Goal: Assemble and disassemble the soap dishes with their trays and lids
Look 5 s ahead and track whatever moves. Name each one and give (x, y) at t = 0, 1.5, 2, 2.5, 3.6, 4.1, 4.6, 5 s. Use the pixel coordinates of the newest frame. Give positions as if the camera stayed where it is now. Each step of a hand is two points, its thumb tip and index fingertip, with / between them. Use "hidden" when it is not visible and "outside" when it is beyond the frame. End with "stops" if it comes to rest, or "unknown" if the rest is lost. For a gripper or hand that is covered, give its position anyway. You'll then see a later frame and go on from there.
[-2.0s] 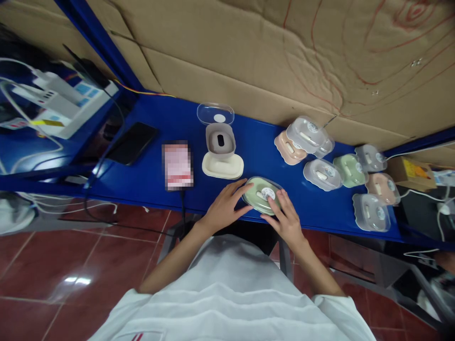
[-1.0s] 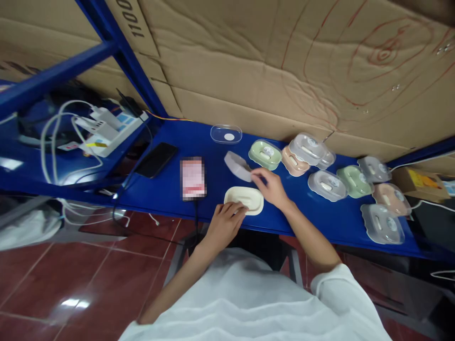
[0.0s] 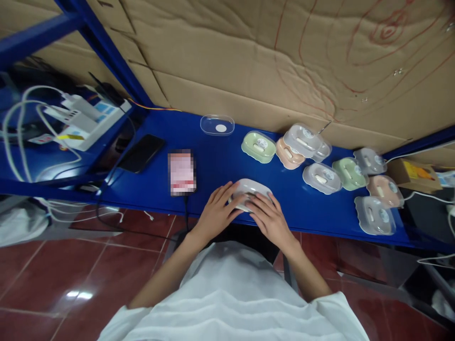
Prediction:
gray soap tray: (252, 192) (254, 192) (248, 190) (235, 182) (233, 157) (235, 153) (228, 154) (228, 154)
cream soap dish base: (250, 199) (252, 196) (247, 195) (235, 185) (230, 163) (234, 164) (231, 165) (229, 166)
clear lid with sticker: (218, 125) (253, 189) (248, 187) (235, 179) (225, 132) stops
gray soap tray: (302, 141) (302, 141) (302, 141) (302, 141) (286, 140) (287, 135) (284, 140) (284, 138)
clear lid with sticker: (303, 138) (303, 138) (303, 138) (303, 138) (287, 137) (288, 131) (285, 135) (285, 134)
left hand: (241, 209)/(246, 196) (242, 206)/(245, 184) (240, 201)/(240, 183) (228, 191)/(224, 177) (236, 167)/(239, 160) (233, 156)/(237, 151) (260, 160)/(263, 140) (262, 151)/(261, 137)
right hand: (254, 214)/(245, 203) (253, 207)/(255, 189) (247, 204)/(249, 183) (254, 189)/(253, 167) (290, 131)/(292, 124) (282, 146)/(284, 144) (276, 147)/(278, 144) (278, 141)/(281, 145)

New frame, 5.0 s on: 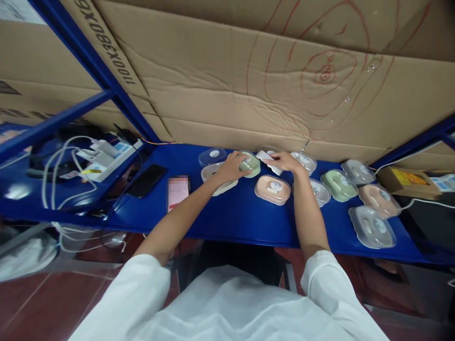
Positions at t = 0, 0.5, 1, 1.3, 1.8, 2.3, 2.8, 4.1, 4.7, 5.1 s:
green soap tray: (248, 166) (251, 169) (251, 169) (246, 156) (239, 158) stops
clear lid with sticker: (247, 162) (241, 158) (240, 155) hidden hidden hidden hidden hidden hidden hidden
peach soap tray: (272, 189) (272, 189) (272, 189) (272, 192) (262, 203) (251, 196) (251, 192) (247, 190) stops
cream soap dish base: (272, 194) (272, 194) (272, 194) (272, 194) (262, 209) (258, 210) (258, 210) (247, 198) stops
gray soap tray: (304, 164) (304, 164) (304, 164) (304, 164) (304, 164) (300, 166) (299, 167) (281, 165) stops
gray soap tray: (318, 192) (318, 192) (318, 192) (318, 192) (318, 192) (318, 192) (318, 192) (309, 197) (306, 196) (304, 186)
clear lid with sticker: (319, 190) (319, 190) (319, 190) (319, 190) (319, 190) (319, 190) (319, 190) (306, 193) (302, 179) (302, 179)
cream soap dish base: hidden hidden hidden hidden hidden hidden hidden (308, 202) (302, 199) (292, 198)
left hand: (250, 170)/(248, 158) (250, 172)/(251, 171) (253, 176)/(255, 172) (249, 163)/(256, 156) (261, 217)/(266, 207) (252, 208)/(257, 201) (246, 215)/(253, 206) (246, 209)/(252, 207) (248, 212)/(253, 211) (249, 213)/(252, 213)
right hand: (263, 160)/(268, 163) (260, 154)/(268, 163) (271, 151)/(270, 148) (269, 196)/(267, 180) (281, 186)/(273, 180) (306, 162)/(307, 158) (308, 165)/(307, 158) (312, 209)/(311, 190) (305, 205)/(305, 196) (307, 194)/(308, 189)

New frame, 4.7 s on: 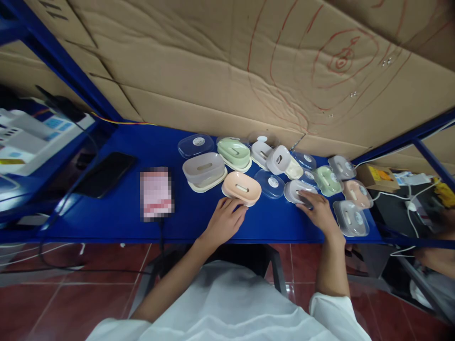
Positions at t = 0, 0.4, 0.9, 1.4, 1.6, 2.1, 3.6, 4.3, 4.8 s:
gray soap tray: (300, 192) (301, 183) (265, 149) (265, 149) (265, 149) (265, 149) hidden hidden hidden
cream soap dish base: (299, 197) (301, 208) stops
green soap tray: (328, 181) (328, 181) (328, 181) (328, 181) (322, 179) (318, 169) (265, 147) stops
clear lid with sticker: (328, 179) (328, 179) (331, 180) hidden hidden hidden (300, 150) stops
cream soap dish base: hidden hidden hidden (324, 187) (322, 185) (315, 173) (268, 166) stops
gray soap tray: (351, 219) (351, 219) (351, 219) (351, 219) (351, 219) (351, 219) (351, 219) (326, 191) (298, 203)
clear lid with sticker: (353, 217) (353, 217) (353, 217) (353, 217) (353, 217) (353, 217) (308, 165) (300, 168) (300, 168)
right hand: (299, 201)/(298, 191) (302, 191)/(302, 185) (313, 166)/(313, 154) unknown

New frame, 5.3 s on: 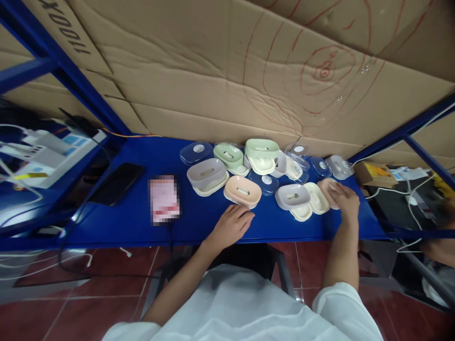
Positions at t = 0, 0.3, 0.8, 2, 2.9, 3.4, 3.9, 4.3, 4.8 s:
peach soap tray: (332, 192) (336, 195) hidden (291, 157) stops
clear lid with sticker: (333, 190) (307, 170) (288, 169) hidden hidden hidden hidden hidden hidden
cream soap dish base: (331, 197) (323, 191) stops
gray soap tray: (339, 168) (339, 168) (339, 168) (337, 169) (336, 172) (337, 167) (249, 178) (243, 183) (242, 191)
clear lid with sticker: (340, 166) (340, 166) (340, 166) (337, 167) (307, 154) hidden hidden hidden hidden
cream soap dish base: hidden hidden hidden hidden hidden (329, 174) (329, 174) (332, 174) (310, 156)
left hand: (251, 218)/(254, 218) (250, 218)/(254, 217) (251, 218)/(255, 218) (250, 217)/(254, 216) (250, 216)/(253, 215) (250, 216)/(254, 216) (245, 205)/(244, 189) (246, 204)/(248, 192) (242, 205)/(237, 198)
right hand: (331, 188)/(335, 183) (305, 177)/(306, 168) unknown

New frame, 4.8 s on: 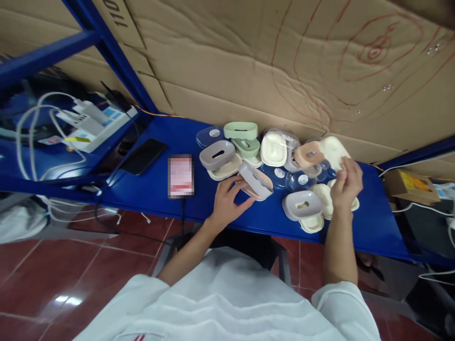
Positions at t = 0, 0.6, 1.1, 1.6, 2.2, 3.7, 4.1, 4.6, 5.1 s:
peach soap tray: (259, 184) (259, 184) (251, 192) (249, 192) (259, 144) (251, 174) stops
cream soap dish base: hidden hidden (250, 199) (246, 204) (238, 195) (243, 214) (250, 215) (249, 217) (248, 218)
gray soap tray: (302, 205) (302, 205) (302, 205) (302, 205) (302, 205) (302, 205) (293, 199) (249, 211) (248, 213)
cream soap dish base: (335, 153) (287, 144) (283, 149) stops
left hand: (253, 194)/(248, 186) (245, 196)/(247, 187) (246, 209)/(247, 199) (243, 216)/(246, 207) (236, 204)/(238, 195) (234, 230)/(236, 228) (241, 230)/(243, 228) (236, 230)/(245, 221) (238, 228)/(244, 221)
right hand: (342, 170)/(342, 157) (291, 177)/(288, 161) (253, 214)/(248, 198) (250, 208)/(249, 199) (260, 167)/(261, 158) (310, 227)/(313, 219) (293, 218)/(298, 207) (246, 235)/(239, 230) (291, 187)/(313, 163)

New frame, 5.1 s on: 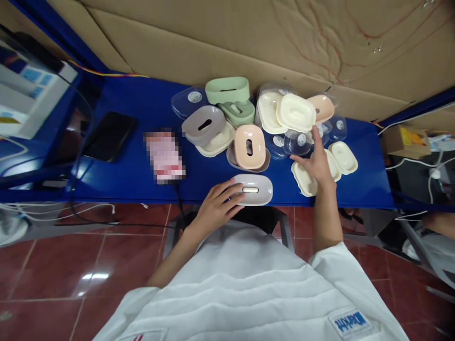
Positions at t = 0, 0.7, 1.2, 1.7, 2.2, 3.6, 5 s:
gray soap tray: (204, 124) (204, 124) (204, 124) (204, 124) (204, 124) (261, 190) (260, 193)
clear lid with sticker: (189, 101) (189, 101) (189, 101) (189, 101) (189, 101) (189, 101) (260, 189)
cream soap dish base: (251, 194) (252, 192) (254, 191) (180, 131) (157, 95) stops
cream soap dish base: (305, 178) (305, 178) (305, 178) (312, 180) (312, 179) (264, 196) (266, 197)
gray soap tray: (251, 189) (253, 187) (254, 187) (179, 124) (155, 90) stops
clear lid with sticker: (299, 142) (252, 185) (253, 183) (178, 117) (154, 85) (156, 88) (156, 88)
left hand: (240, 204)/(246, 197) (245, 205)/(242, 175) (248, 202)/(247, 176) (187, 152)/(149, 117) (167, 104)/(132, 72) (248, 209)/(258, 201) (245, 213)/(255, 199)
right hand: (291, 156)/(316, 127) (247, 205)/(253, 183) (253, 201)/(258, 177) (306, 188)/(317, 176) (302, 186)/(308, 177) (270, 207)/(266, 197) (265, 207)/(285, 191)

